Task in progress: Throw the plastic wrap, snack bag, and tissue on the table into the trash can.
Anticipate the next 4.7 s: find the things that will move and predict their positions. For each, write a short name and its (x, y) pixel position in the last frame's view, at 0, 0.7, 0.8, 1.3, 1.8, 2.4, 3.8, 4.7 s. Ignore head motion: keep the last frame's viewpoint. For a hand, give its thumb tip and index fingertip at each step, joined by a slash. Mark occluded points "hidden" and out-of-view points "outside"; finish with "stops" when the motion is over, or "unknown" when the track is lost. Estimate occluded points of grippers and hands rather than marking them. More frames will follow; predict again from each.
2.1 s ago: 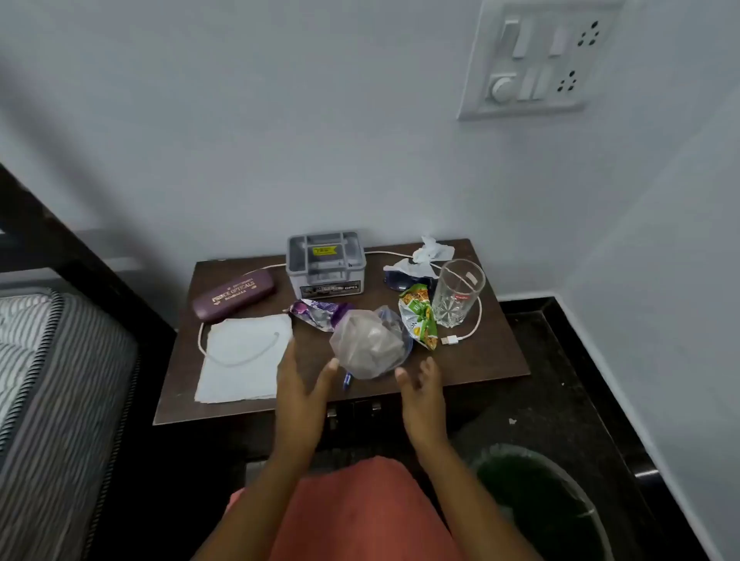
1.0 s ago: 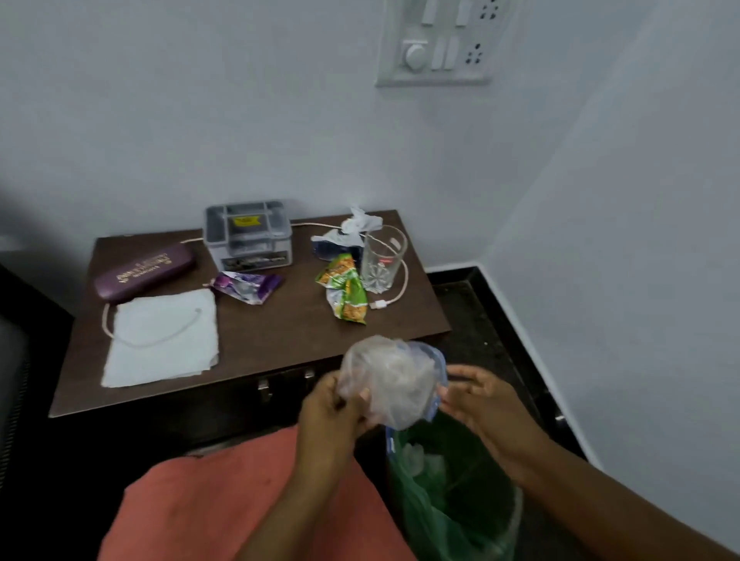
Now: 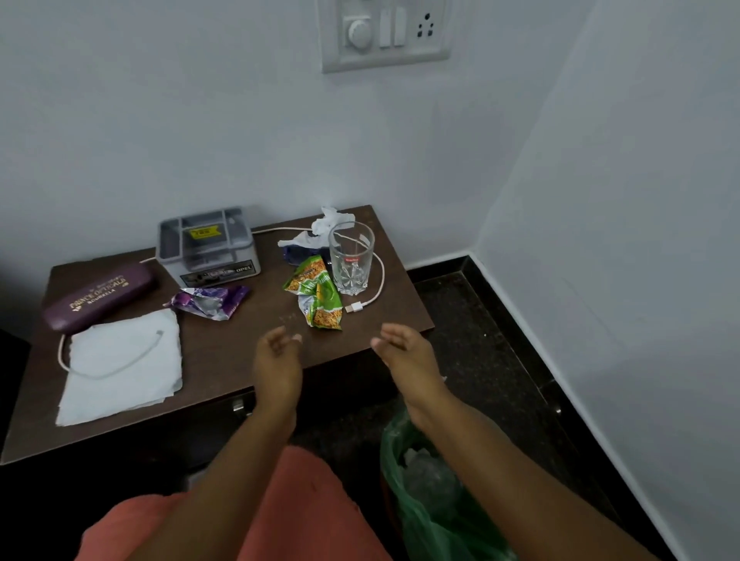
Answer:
green snack bag: (316, 293) (302, 289) (300, 289) (286, 287) (433, 355) (457, 478) hidden (434, 494)
purple snack wrapper: (209, 302) (209, 302) (209, 302) (209, 302) (209, 302) (209, 302) (216, 293) (430, 422)
left hand: (299, 334)/(286, 328) (296, 327)/(304, 329) (289, 323)/(303, 330) (289, 321)/(303, 339) (410, 382)/(382, 357) (436, 463)/(425, 438) (172, 302)/(188, 280) (415, 440)/(422, 425)
right hand: (374, 341)/(379, 326) (307, 333)/(296, 321) (305, 337)/(292, 331) (310, 329)/(314, 301) (461, 385)/(456, 377) (496, 499)/(501, 477) (213, 308)/(231, 281) (448, 441)/(445, 415)

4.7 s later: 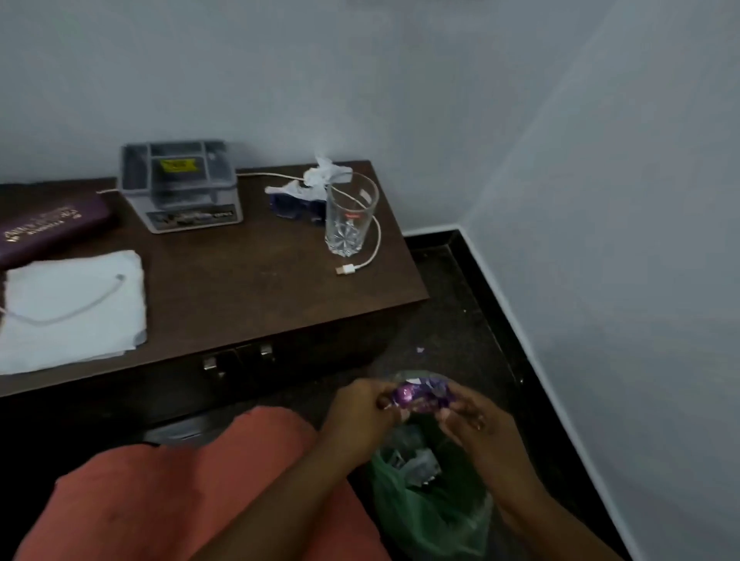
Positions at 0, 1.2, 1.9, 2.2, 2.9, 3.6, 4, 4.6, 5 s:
crumpled white tissue: (312, 182) (312, 182) (311, 172) (304, 139) (265, 190) (455, 398) (475, 441) (448, 457) (446, 459)
left hand: (405, 413)/(413, 397) (262, 176)/(266, 161) (285, 181)/(290, 177) (292, 122)/(294, 122) (278, 204)/(260, 173) (431, 388)/(447, 349) (461, 431)/(468, 446) (439, 462)/(425, 411) (428, 379)/(427, 347)
right hand: (438, 415)/(437, 388) (354, 104)/(349, 103) (325, 182)/(318, 180) (301, 121)/(291, 115) (268, 196)/(258, 154) (445, 419)/(448, 365) (470, 451)/(472, 443) (447, 465)/(451, 429) (436, 411)/(428, 395)

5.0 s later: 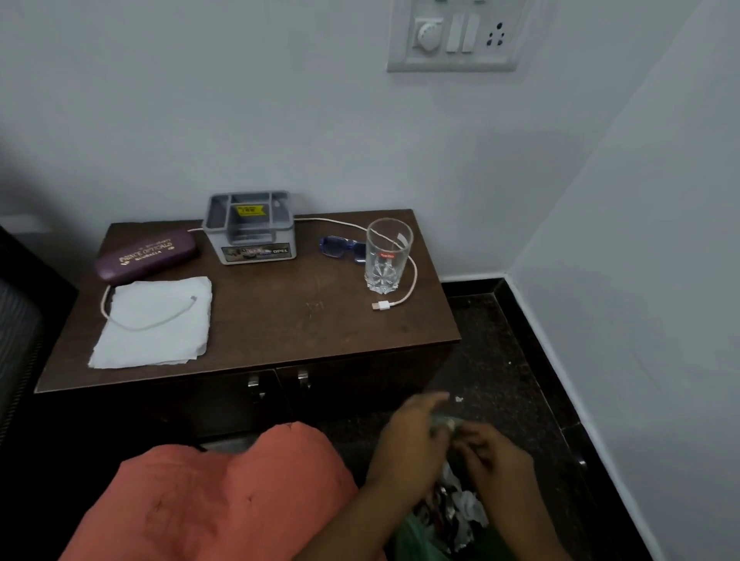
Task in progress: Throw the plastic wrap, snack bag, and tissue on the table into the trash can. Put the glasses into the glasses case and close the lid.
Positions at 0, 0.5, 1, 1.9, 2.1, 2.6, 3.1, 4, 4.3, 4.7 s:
maroon glasses case: (146, 257) (146, 257) (145, 254) (268, 317) (268, 320) (265, 321) (261, 319) (269, 310) stops
left hand: (449, 416)/(451, 384) (108, 291)/(104, 274) (104, 279)/(112, 260) (245, 330)/(220, 289) (244, 334)/(220, 295) (242, 337)/(232, 299) (241, 333)/(230, 296) (251, 338)/(213, 289) (271, 306)/(236, 267) (403, 271)/(383, 229)
right hand: (458, 454)/(449, 435) (209, 282)/(215, 275) (161, 247)/(200, 227) (303, 332)/(304, 308) (304, 334)/(303, 310) (275, 333)/(284, 308) (282, 317)/(293, 307) (303, 281)/(315, 283) (347, 280)/(374, 275) (389, 266)/(398, 241)

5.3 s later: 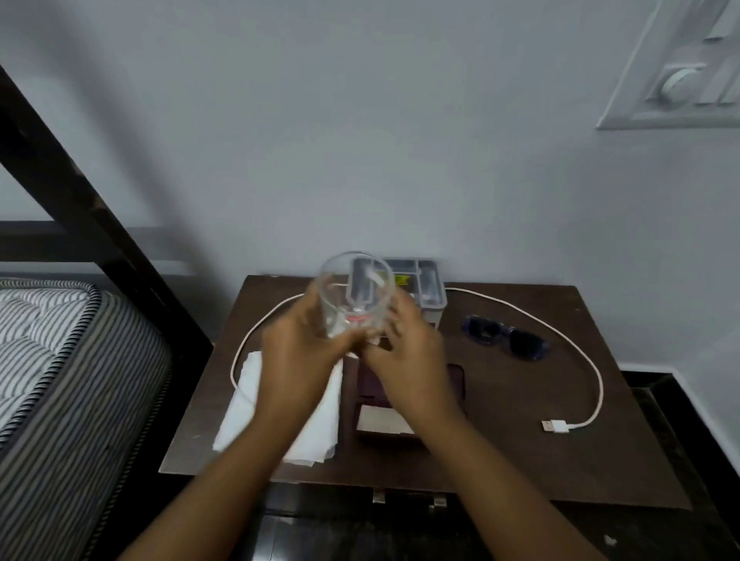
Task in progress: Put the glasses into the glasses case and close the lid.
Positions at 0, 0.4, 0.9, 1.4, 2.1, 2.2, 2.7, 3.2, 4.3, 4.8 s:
maroon glasses case: (399, 405) (399, 405) (399, 405) (399, 405) (399, 405) (399, 405) (399, 405) (399, 405) (412, 423) (411, 432)
clear drinking glass: (356, 296) (288, 295) (296, 292) stops
blue sunglasses: (505, 337) (505, 337) (505, 337) (505, 338) (497, 352) (469, 365) (415, 416) (412, 430) (412, 436) hidden
left hand: (378, 336)/(350, 278) (307, 308)/(283, 277) (321, 300)/(266, 265) (470, 337)/(459, 320) (454, 346)/(448, 324) (423, 359)/(420, 340) (372, 406)/(376, 400) (366, 415)/(372, 409) (321, 382)/(356, 383) (358, 419)/(348, 408)
right hand: (352, 343)/(368, 280) (340, 344)/(370, 300) (532, 362)/(554, 344) (552, 352)/(558, 345) (545, 362)/(543, 355) (518, 374)/(517, 364) (460, 411)/(460, 403) (459, 413)/(454, 412) (479, 406)/(470, 394) (457, 440)/(464, 417)

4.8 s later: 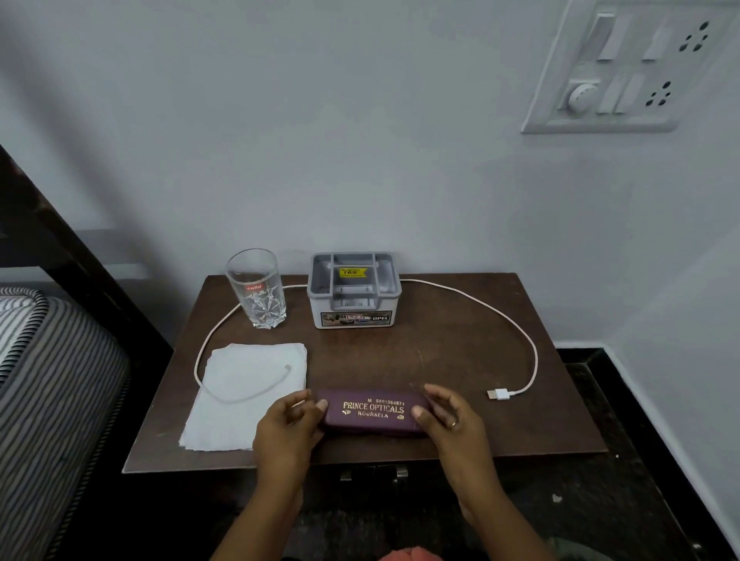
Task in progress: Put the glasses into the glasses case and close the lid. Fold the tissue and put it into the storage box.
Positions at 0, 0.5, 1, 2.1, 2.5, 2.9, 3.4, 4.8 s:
maroon glasses case: (372, 411) (373, 411) (407, 374) (475, 354) stops
white USB cable: (419, 281) (419, 281) (419, 281) (419, 281) (419, 281) (415, 282) (412, 281) (386, 280)
grey storage box: (354, 289) (354, 289) (354, 289) (354, 289) (354, 289) (354, 289) (354, 289) (367, 326)
stack of white tissues: (244, 393) (244, 393) (244, 393) (244, 393) (244, 393) (254, 392) (248, 370) (249, 364)
left hand: (322, 402)/(313, 394) (325, 413)/(320, 400) (361, 379)/(353, 359) (329, 378)/(339, 356) (230, 414)/(245, 396) (223, 404)/(235, 405) stops
right hand: (413, 413)/(419, 392) (415, 411)/(420, 399) (449, 369)/(458, 358) (445, 370)/(448, 351) (256, 447)/(267, 419) (262, 446)/(271, 416) (257, 418)/(263, 386) (401, 369)/(376, 349)

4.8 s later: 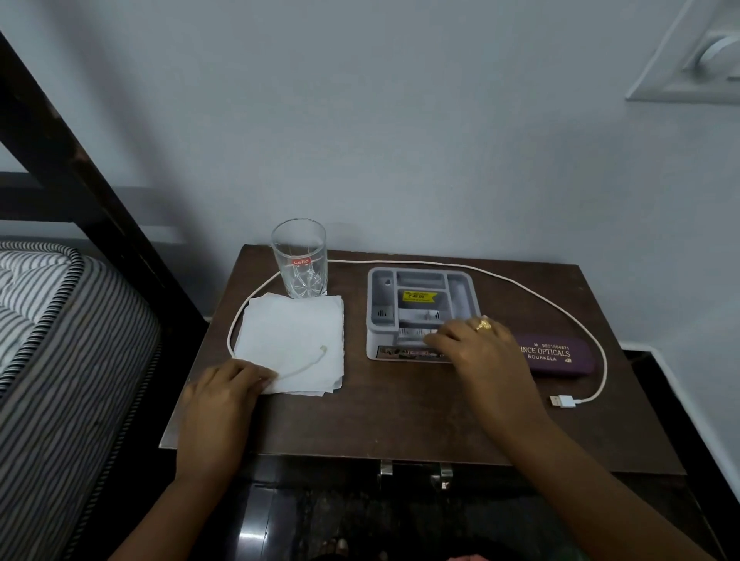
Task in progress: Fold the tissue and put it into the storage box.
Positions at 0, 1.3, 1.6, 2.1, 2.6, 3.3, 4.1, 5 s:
white USB cable: (445, 264) (430, 263) (435, 264) stops
grey storage box: (422, 313) (429, 342) stops
stack of white tissues: (290, 344) (298, 373) (309, 402) (306, 401) stops
single white tissue sheet: hidden hidden hidden hidden (308, 391) (311, 383) (301, 421) outside
left hand: (262, 384)/(268, 383) (241, 358)/(243, 361) (251, 330)/(253, 332) (234, 381)/(230, 368) (253, 447)/(281, 449) (236, 443)/(242, 441) (282, 379)/(326, 380) outside/(325, 560)
right hand: (458, 364)/(431, 340) (293, 471)/(310, 427) (321, 504)/(328, 455) (313, 485)/(312, 451) (266, 467)/(264, 463) (305, 398)/(298, 408) (421, 369)/(342, 395) outside

